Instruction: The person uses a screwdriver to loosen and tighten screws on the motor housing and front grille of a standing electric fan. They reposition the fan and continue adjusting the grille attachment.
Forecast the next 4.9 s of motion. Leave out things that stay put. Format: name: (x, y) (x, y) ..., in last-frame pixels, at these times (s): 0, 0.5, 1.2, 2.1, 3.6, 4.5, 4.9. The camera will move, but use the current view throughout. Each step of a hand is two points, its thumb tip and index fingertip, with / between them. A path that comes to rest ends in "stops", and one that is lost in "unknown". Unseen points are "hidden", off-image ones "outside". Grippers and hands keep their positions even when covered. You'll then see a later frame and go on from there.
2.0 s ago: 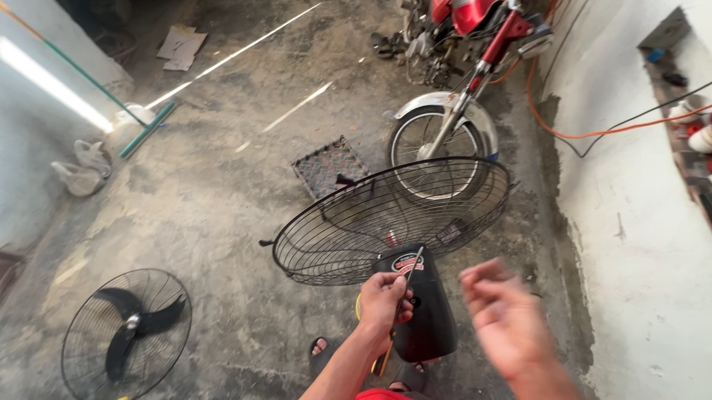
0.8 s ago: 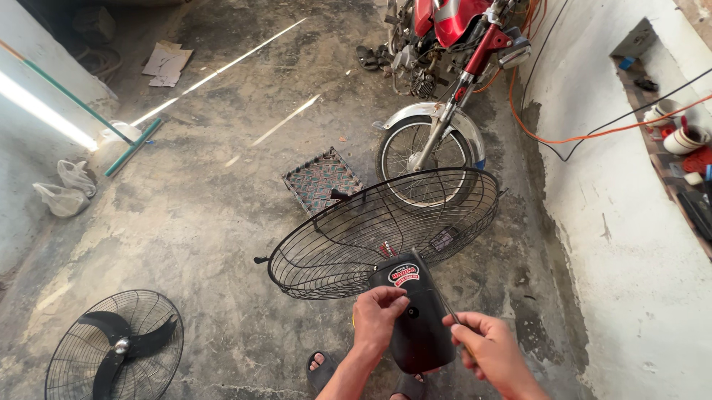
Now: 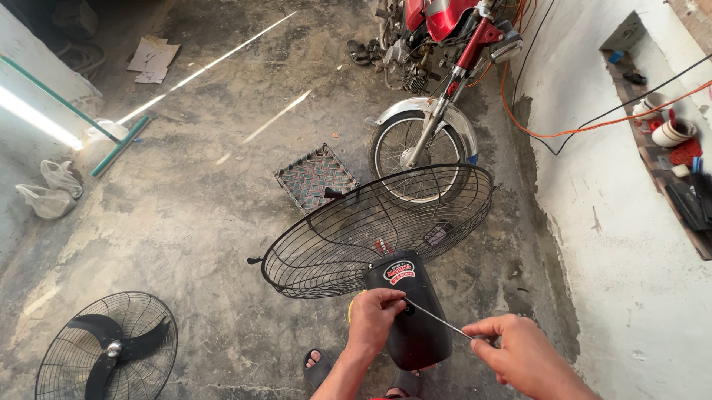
screwdriver with black and yellow handle: (465, 334) (463, 324) (453, 307) (437, 294) (437, 292) (431, 294) (420, 294)
right hand: (470, 343)/(465, 333) (469, 330)/(469, 323) (459, 311)/(457, 304) (444, 302)/(450, 296) (442, 293)/(449, 286) (440, 295)/(443, 289) (435, 288)/(433, 283)

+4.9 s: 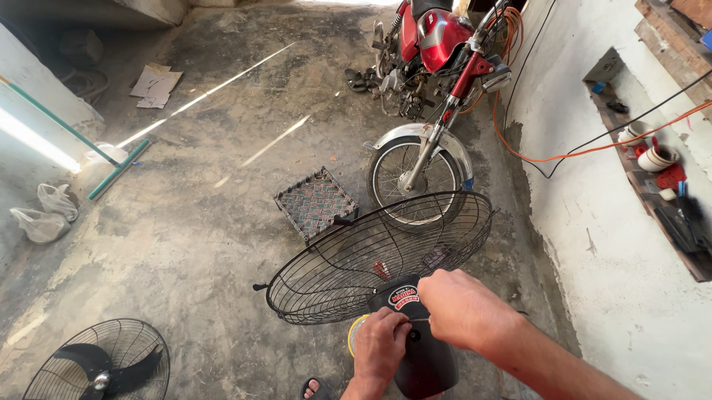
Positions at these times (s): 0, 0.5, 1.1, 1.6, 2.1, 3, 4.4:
screwdriver with black and yellow handle: (426, 320) (425, 319) (420, 320) (460, 321) (456, 317) (415, 318) (408, 324)
right hand: (441, 314)/(439, 309) (440, 312)/(438, 312) (428, 321)/(435, 315) (468, 315)/(481, 326) (436, 313)/(452, 340) (414, 322)/(410, 311) (411, 325)/(408, 318)

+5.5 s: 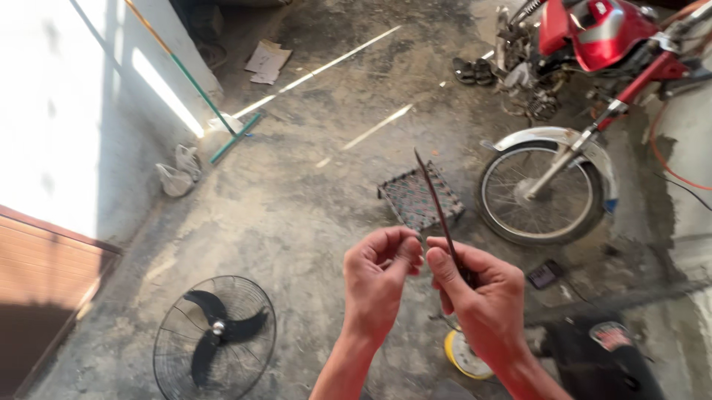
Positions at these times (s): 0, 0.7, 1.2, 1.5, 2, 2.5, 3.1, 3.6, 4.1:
screwdriver with black and yellow handle: (448, 237) (435, 62) outside outside outside outside outside outside outside
small dark screw: (421, 239) (391, 72) outside outside outside outside outside outside hidden
left hand: (415, 240)/(417, 237) (388, 71)/(392, 73) outside outside outside outside outside outside outside
right hand: (438, 257)/(431, 244) (399, 72)/(395, 78) outside outside outside outside outside outside outside

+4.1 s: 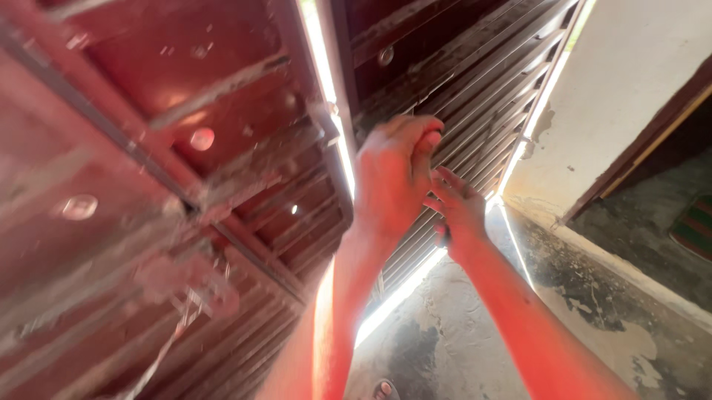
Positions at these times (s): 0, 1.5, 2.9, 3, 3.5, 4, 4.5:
screwdriver with black and yellow handle: (442, 228) (430, 182) (556, 210) (577, 219) outside hidden hidden
brown metal gate latch: hidden (386, 181) (405, 205) (405, 205) hidden hidden hidden
left hand: (431, 134)/(435, 123) (386, 82)/(388, 80) (500, 186)/(509, 177) (513, 196)/(515, 188) outside unknown
right hand: (435, 177)/(441, 173) (387, 177)/(392, 174) (518, 191)/(505, 191) (532, 203)/(519, 202) outside unknown

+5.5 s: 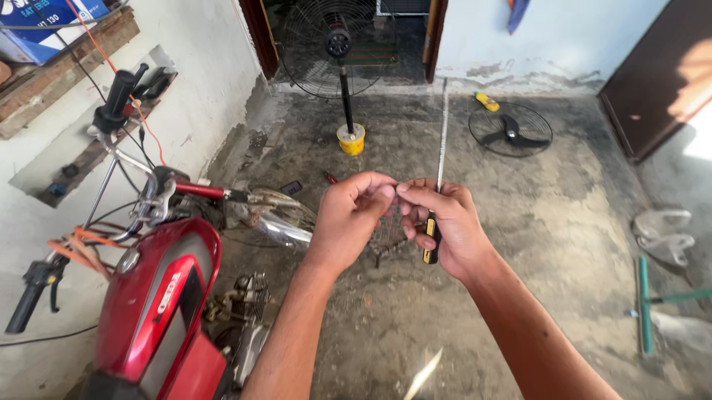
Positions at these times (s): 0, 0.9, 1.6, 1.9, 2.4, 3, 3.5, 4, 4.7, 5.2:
screwdriver with black and yellow handle: (439, 183) (475, 6) outside outside outside outside outside outside outside outside
small dark screw: (396, 188) (439, 18) hidden hidden hidden hidden hidden hidden hidden hidden
left hand: (389, 193)/(394, 193) (438, 16)/(439, 25) outside outside outside outside outside outside outside/(342, 1) outside/(344, 1)
right hand: (406, 189)/(406, 199) (442, 19)/(440, 26) outside outside outside outside outside outside outside outside

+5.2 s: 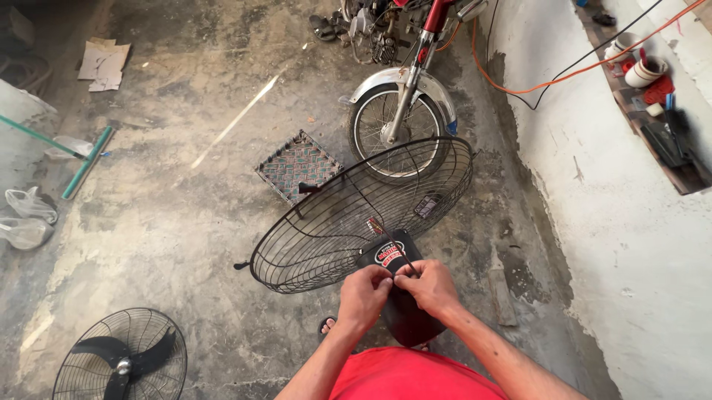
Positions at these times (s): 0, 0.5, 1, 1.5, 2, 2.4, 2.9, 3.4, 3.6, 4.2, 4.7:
screwdriver with black and yellow handle: (411, 266) (414, 267) (413, 266) (430, 268) (460, 299) (455, 289) (454, 288) (452, 285) (451, 286) (448, 283) (446, 283)
right hand: (397, 277)/(398, 281) (397, 279)/(399, 282) (400, 278)/(401, 280) (428, 285)/(423, 281) (467, 312)/(465, 300) (460, 300)/(457, 288) (464, 297)/(462, 291) (463, 294)/(457, 286) (463, 295)/(456, 284) (457, 291)/(456, 289) (453, 292)/(453, 289)

